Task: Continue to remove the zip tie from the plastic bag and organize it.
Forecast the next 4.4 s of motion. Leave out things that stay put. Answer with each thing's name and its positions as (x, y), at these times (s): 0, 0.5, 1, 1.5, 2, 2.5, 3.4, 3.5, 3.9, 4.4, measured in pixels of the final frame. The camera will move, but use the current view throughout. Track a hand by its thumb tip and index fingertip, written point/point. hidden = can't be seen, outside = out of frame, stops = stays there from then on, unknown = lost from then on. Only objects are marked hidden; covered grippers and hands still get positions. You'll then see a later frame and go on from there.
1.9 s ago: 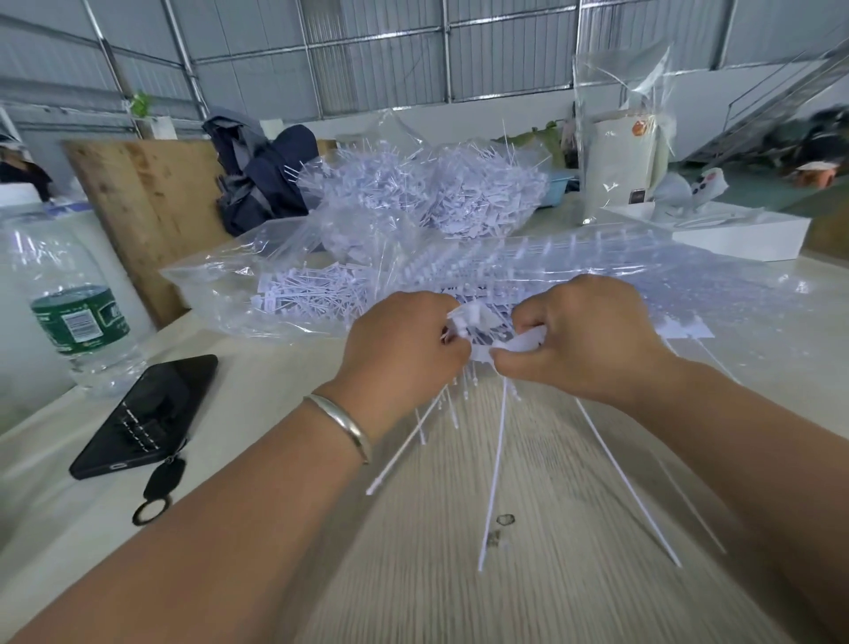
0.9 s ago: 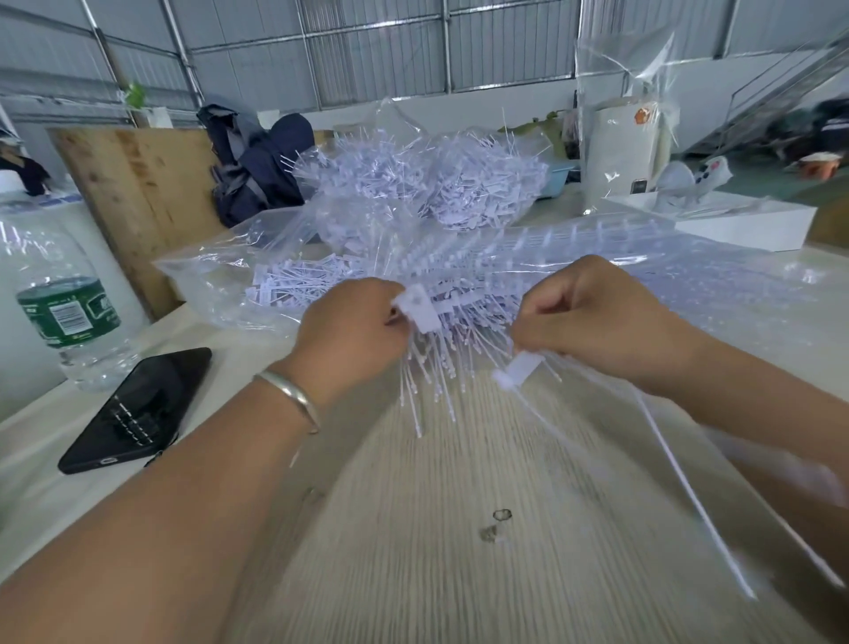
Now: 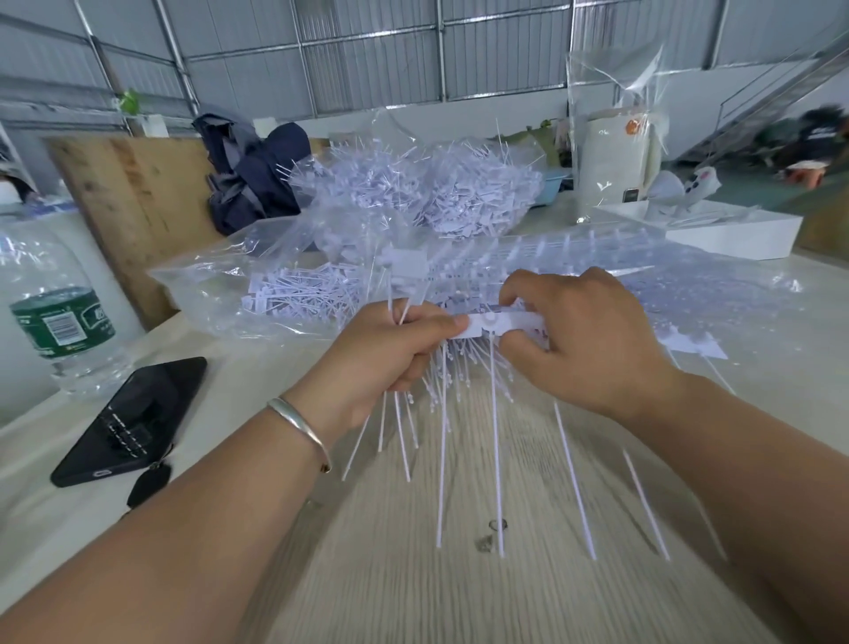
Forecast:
strip of white zip ties: (511, 323) (492, 328) (484, 296) (492, 323) (495, 314) (502, 319) (505, 328) (504, 329) (506, 326) (491, 323)
bundle of white zip ties: (398, 352) (399, 354) (381, 347) (397, 370) (403, 360) (418, 373) (406, 367) (404, 367) (395, 367) (379, 368)
left hand: (468, 323)/(445, 340) (456, 339)/(452, 356) (428, 279)/(407, 302) (445, 279)/(447, 318) (453, 312)/(435, 332) (472, 337)/(466, 357) (445, 303)/(467, 323) (447, 295)/(469, 327) (471, 322)/(445, 340) (452, 328)/(441, 339)
right hand: (510, 323)/(510, 310) (490, 327)/(510, 331) (495, 292)/(516, 318) (500, 320)/(508, 331) (489, 316)/(504, 328) (476, 334)/(490, 336) (518, 320)/(494, 318) (514, 318)/(488, 312) (489, 322)/(491, 287) (502, 318)/(516, 332)

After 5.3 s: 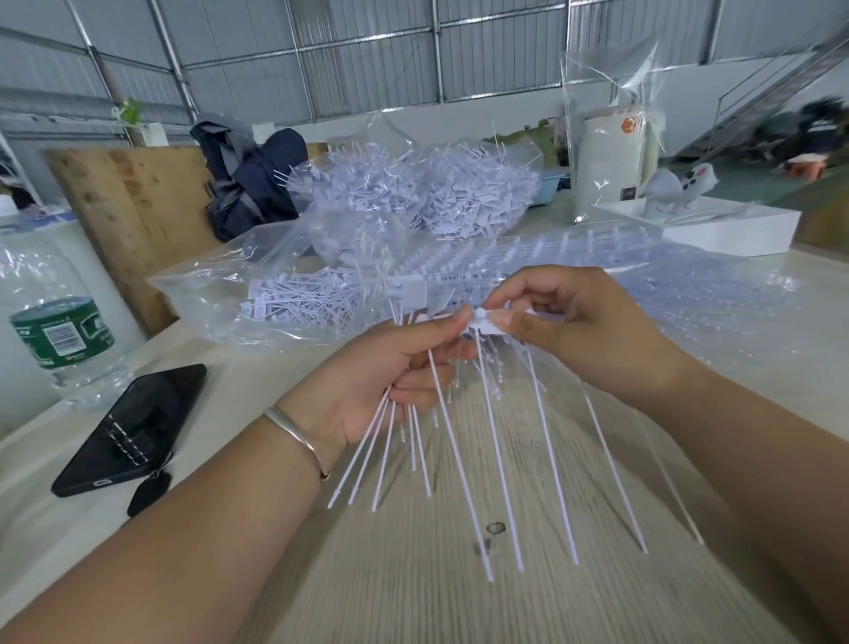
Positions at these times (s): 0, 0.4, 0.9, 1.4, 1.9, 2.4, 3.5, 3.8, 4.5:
strip of white zip ties: (491, 321) (510, 365) (503, 318) (497, 318) (498, 327) (490, 318) (494, 310) (495, 318) (488, 306)
bundle of white zip ties: (403, 374) (383, 376) (400, 377) (392, 382) (398, 396) (403, 383) (396, 373) (403, 381) (392, 373)
left hand: (473, 316)/(472, 332) (467, 340)/(430, 335) (441, 286)/(430, 330) (459, 319)/(443, 336) (474, 355)/(450, 364) (471, 323)/(464, 331) (423, 274)/(441, 322) (467, 315)/(469, 338) (444, 299)/(423, 329)
right hand: (489, 313)/(484, 312) (504, 348)/(495, 351) (517, 326)/(490, 316) (496, 324)/(479, 311) (501, 315)/(505, 327) (488, 301)/(506, 321) (514, 313)/(503, 304) (508, 314)/(499, 306) (502, 301)/(500, 293)

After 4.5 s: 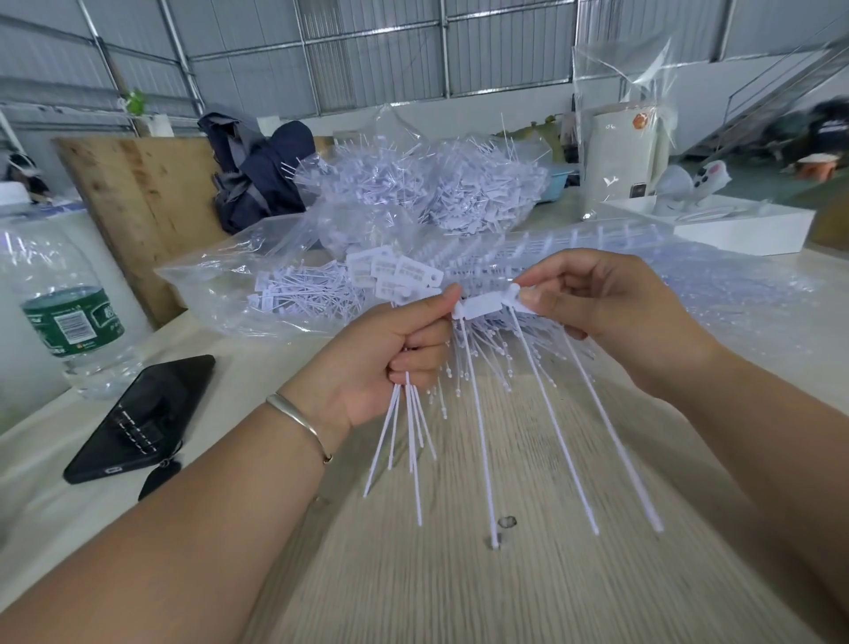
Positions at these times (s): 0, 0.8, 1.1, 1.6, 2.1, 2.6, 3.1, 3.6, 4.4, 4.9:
strip of white zip ties: (501, 300) (502, 311) (505, 317) (524, 344) (516, 327) (509, 314) (502, 311) (497, 296) (505, 296) (497, 304)
bundle of white zip ties: (405, 365) (434, 373) (430, 374) (426, 377) (428, 371) (420, 363) (407, 367) (408, 363) (431, 372) (438, 373)
left hand: (457, 293)/(436, 321) (486, 305)/(459, 341) (492, 315)/(482, 335) (503, 370)/(479, 368) (498, 333)/(464, 333) (465, 275)/(455, 335) (473, 300)/(455, 318) (489, 316)/(456, 325) (499, 305)/(482, 333) (490, 295)/(502, 333)
right hand: (516, 295)/(513, 287) (507, 312)/(504, 327) (505, 312)/(506, 310) (529, 325)/(510, 327) (523, 321)/(508, 319) (510, 307)/(506, 308) (528, 294)/(514, 291) (531, 297)/(523, 283) (509, 315)/(478, 317) (500, 321)/(511, 325)

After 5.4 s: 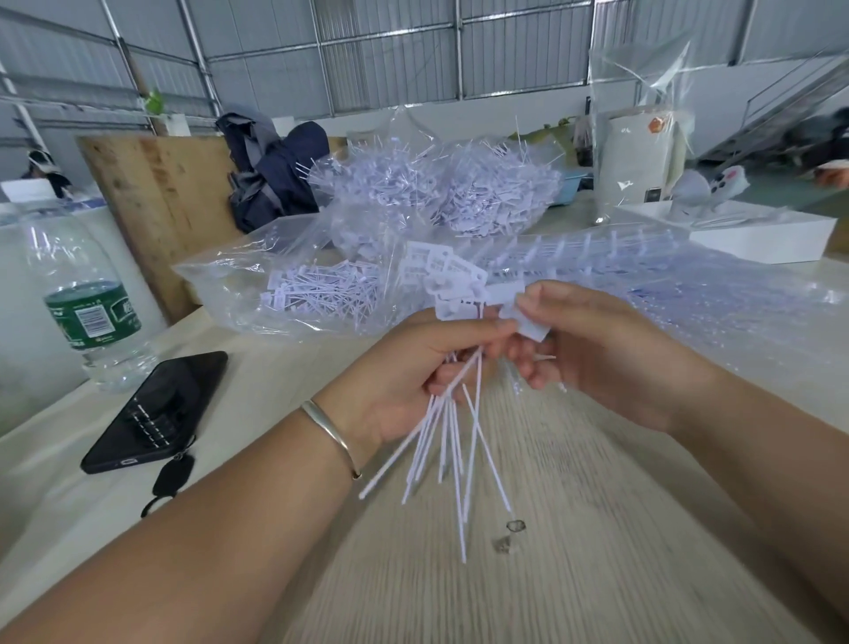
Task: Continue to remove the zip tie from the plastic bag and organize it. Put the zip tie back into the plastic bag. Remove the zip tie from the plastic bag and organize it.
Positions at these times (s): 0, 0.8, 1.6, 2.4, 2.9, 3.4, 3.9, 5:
bundle of white zip ties: (454, 372) (456, 319) (338, 226) hidden hidden hidden hidden hidden
clear plastic bag of zip tie strips: (590, 268) (590, 268) (590, 268) (590, 268) (590, 268) (545, 265) (536, 272) (574, 265)
left hand: (518, 332)/(508, 348) (475, 261)/(499, 299) (275, 280)/(293, 283) (299, 293)/(313, 295) (350, 288)/(355, 292) (424, 326)/(418, 276) (398, 310)/(409, 313) (475, 308)/(498, 298)
right hand: (509, 307)/(502, 324) (467, 382)/(463, 400) (367, 230)/(381, 251) (335, 268)/(328, 275) (441, 215)/(416, 227) (533, 326)/(506, 326) (509, 348)/(481, 298) (518, 365)/(499, 303)

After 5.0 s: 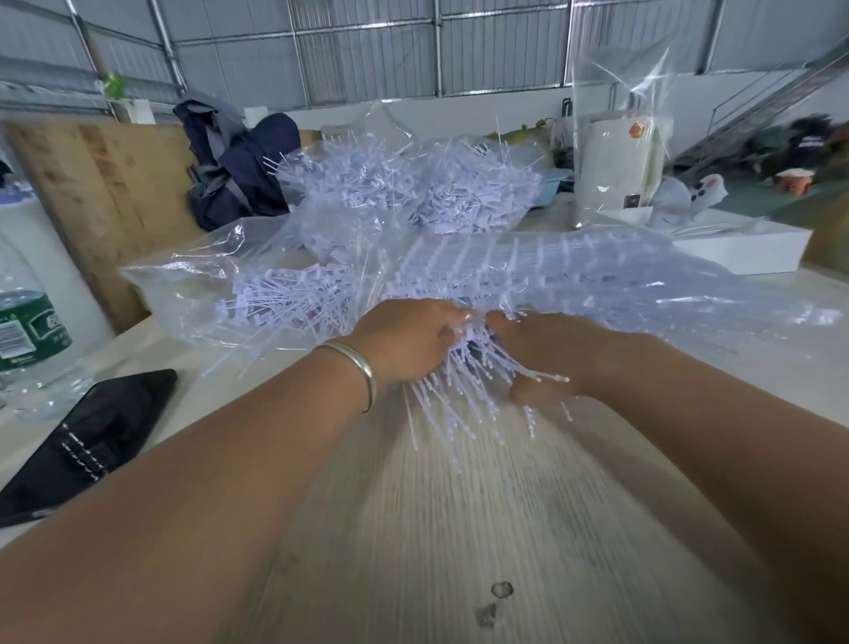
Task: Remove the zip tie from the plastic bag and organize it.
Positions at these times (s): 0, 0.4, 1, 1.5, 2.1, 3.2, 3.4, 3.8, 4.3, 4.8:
clear plastic bag of zip tie strips: (564, 281) (570, 280) (581, 292) (586, 288) (595, 290) stops
strip of white zip ties: hidden (518, 355) (567, 442) (705, 381) (557, 281) (569, 320) (568, 315) (541, 327) (534, 374) (522, 365)
small bundle of white zip ties: hidden hidden hidden hidden hidden hidden hidden hidden (409, 361) (401, 381)
left hand: (455, 323)/(479, 311) (454, 319)/(463, 313) (451, 323)/(445, 321) (443, 302)/(475, 261) (453, 324)/(447, 335) (456, 328)/(471, 314) (464, 323)/(467, 330) (463, 340)/(478, 343) (434, 291)/(435, 305) (448, 298)/(432, 340)
right hand: (501, 386)/(480, 316) (546, 360)/(523, 331) (614, 394)/(629, 415) (751, 330)/(796, 359) (560, 212)/(649, 202) (503, 319)/(480, 323) (506, 308)/(517, 330) (501, 333)/(501, 335) (522, 291)/(502, 329) (508, 384)/(497, 384)

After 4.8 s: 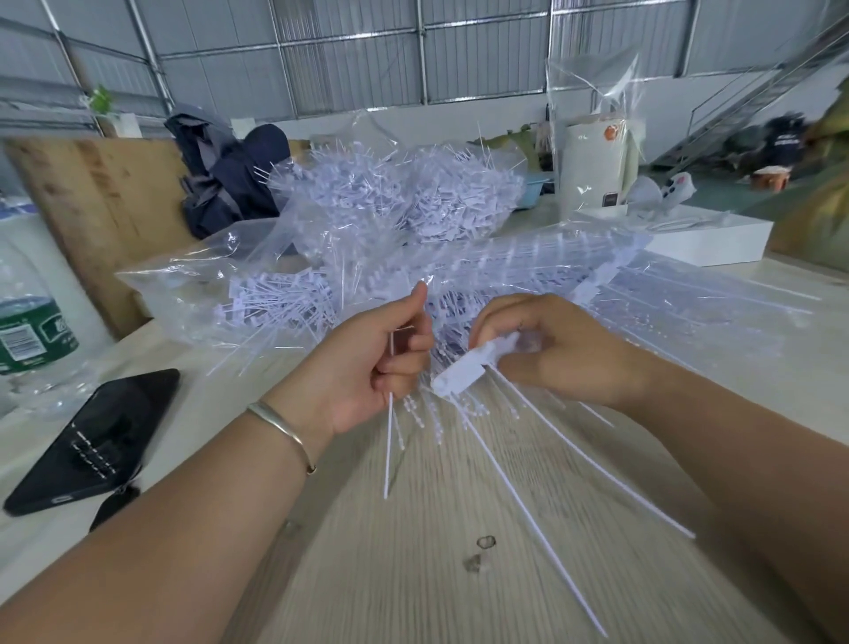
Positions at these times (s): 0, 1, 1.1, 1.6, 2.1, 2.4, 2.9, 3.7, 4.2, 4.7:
strip of white zip ties: (501, 348) (516, 304) (514, 302) (511, 310) (515, 291) (515, 299) (511, 309) (509, 311) (501, 329) (499, 322)
small bundle of white zip ties: (391, 365) (408, 336) (406, 337) (399, 353) (404, 353) (405, 357) (388, 369) (399, 358) (394, 376) (401, 371)
left hand: (432, 288)/(418, 327) (434, 300)/(419, 307) (454, 309)/(439, 319) (450, 332)/(424, 340) (442, 308)/(422, 316) (421, 278)/(407, 313) (433, 286)/(455, 309) (462, 312)/(464, 334) (469, 336)/(457, 355) (458, 324)/(449, 350)
right hand: (489, 366)/(479, 366) (501, 293)/(521, 314) (498, 294)/(524, 313) (496, 295)/(512, 309) (499, 288)/(538, 302) (496, 294)/(539, 310) (486, 308)/(527, 317) (489, 307)/(497, 327) (500, 320)/(512, 338) (480, 334)/(490, 347)

